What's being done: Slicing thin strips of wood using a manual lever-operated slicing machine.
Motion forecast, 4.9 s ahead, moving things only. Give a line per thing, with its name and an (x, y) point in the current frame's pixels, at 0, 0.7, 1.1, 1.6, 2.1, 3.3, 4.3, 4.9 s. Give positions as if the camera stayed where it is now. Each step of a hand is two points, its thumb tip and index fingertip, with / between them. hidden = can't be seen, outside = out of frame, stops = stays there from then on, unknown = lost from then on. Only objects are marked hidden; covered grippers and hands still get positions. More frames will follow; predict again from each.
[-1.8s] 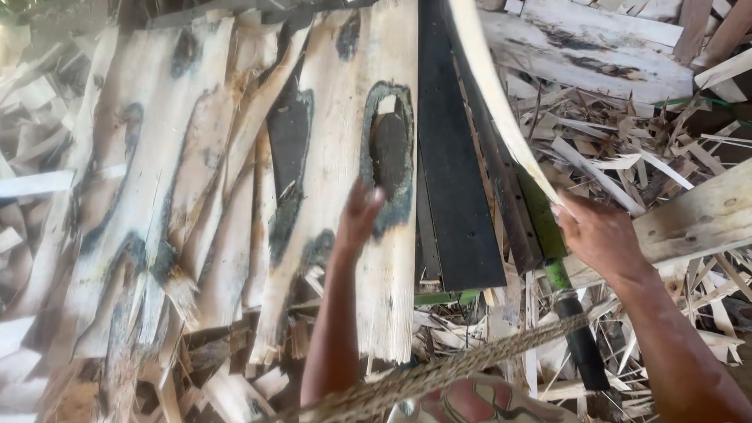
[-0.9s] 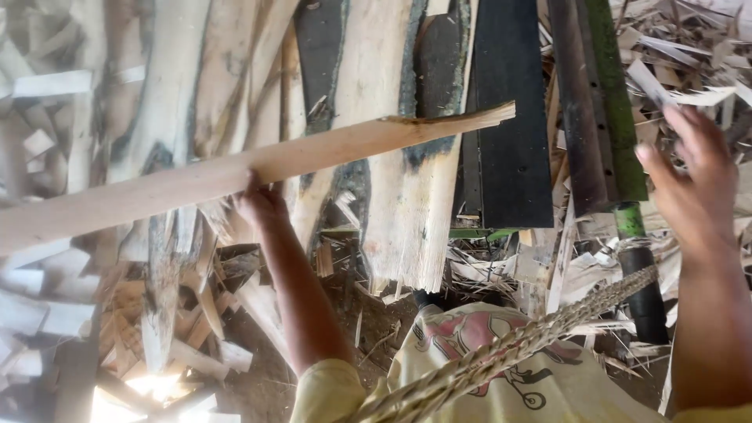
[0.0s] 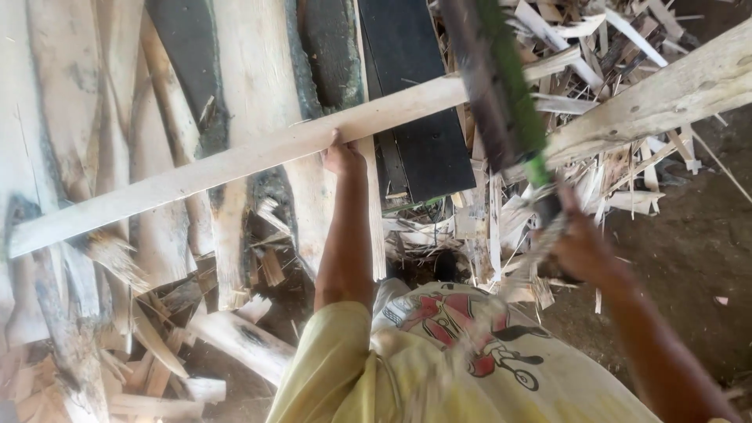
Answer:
long narrow pale wood strip: (300, 141) (330, 118) (337, 106) (320, 115) (297, 131) hidden hidden hidden
green cutter lever with blade and black handle: (505, 100) (495, 101) (497, 104) (483, 100) stops
wide veneer sheet with oval hole: (270, 88) (270, 88) (270, 88) (270, 88) (270, 88) (270, 88) (298, 90) (311, 87)
left hand: (334, 131)/(326, 132) (349, 159)/(341, 157) (360, 169)/(344, 163) (340, 144)/(359, 141) (323, 147)/(321, 142) (255, 280)/(240, 277) (291, 251)/(278, 249) (307, 231)/(297, 224)
right hand: (535, 236)/(556, 170) (534, 241)/(539, 191) (530, 239)/(538, 190) (488, 240)/(472, 230) (481, 250)/(486, 255) (356, 291)/(346, 278) (445, 257)/(433, 240) (485, 246)/(458, 234)

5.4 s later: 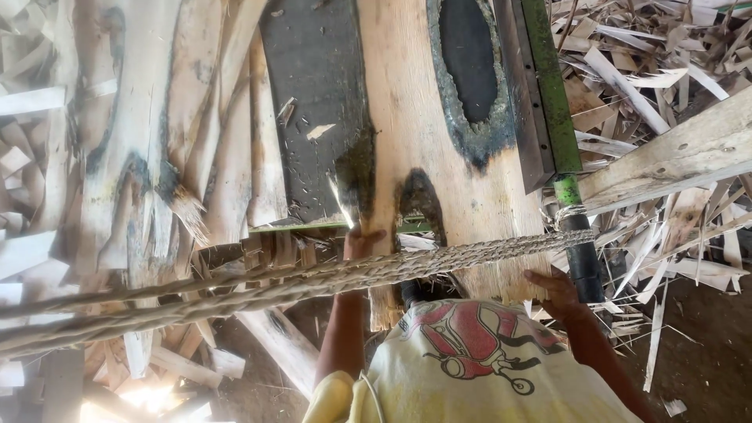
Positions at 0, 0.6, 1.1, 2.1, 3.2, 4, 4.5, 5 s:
wide veneer sheet with oval hole: (423, 112) (417, 108) (413, 109) (413, 115) (385, 84) (396, 95) (401, 116) (408, 113)
small jagged wood scrap: hidden hidden hidden hidden (436, 107) (436, 107) (430, 129) (441, 147)
left hand: (356, 244)/(351, 234) (382, 226)/(378, 213) (384, 220)/(379, 200) (386, 228)/(381, 211) (457, 175)/(439, 151) (375, 251)/(366, 240) (357, 243)/(359, 242) (381, 238)/(379, 227)
right hand: (530, 283)/(526, 272) (531, 265)/(531, 250) (455, 234)/(463, 202) (439, 171)/(425, 152) (403, 259)/(395, 254) (453, 203)/(466, 175) (466, 147)/(468, 138) (465, 184)/(475, 171)

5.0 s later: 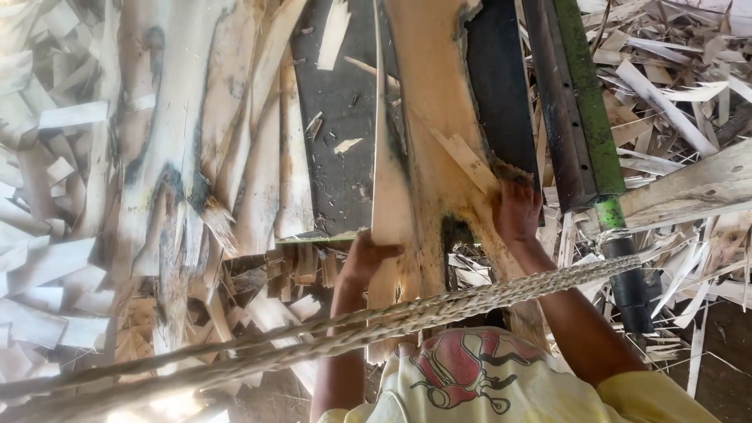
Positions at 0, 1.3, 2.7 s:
green cutter lever with blade and black handle: (580, 129) (580, 129) (558, 133)
wide veneer sheet with oval hole: (432, 123) (444, 129) (454, 120)
left hand: (401, 249)/(399, 238) (392, 232)/(373, 214) (403, 211)/(398, 195)
right hand: (488, 197)/(500, 184) (591, 269)/(578, 262) (582, 277)/(589, 253)

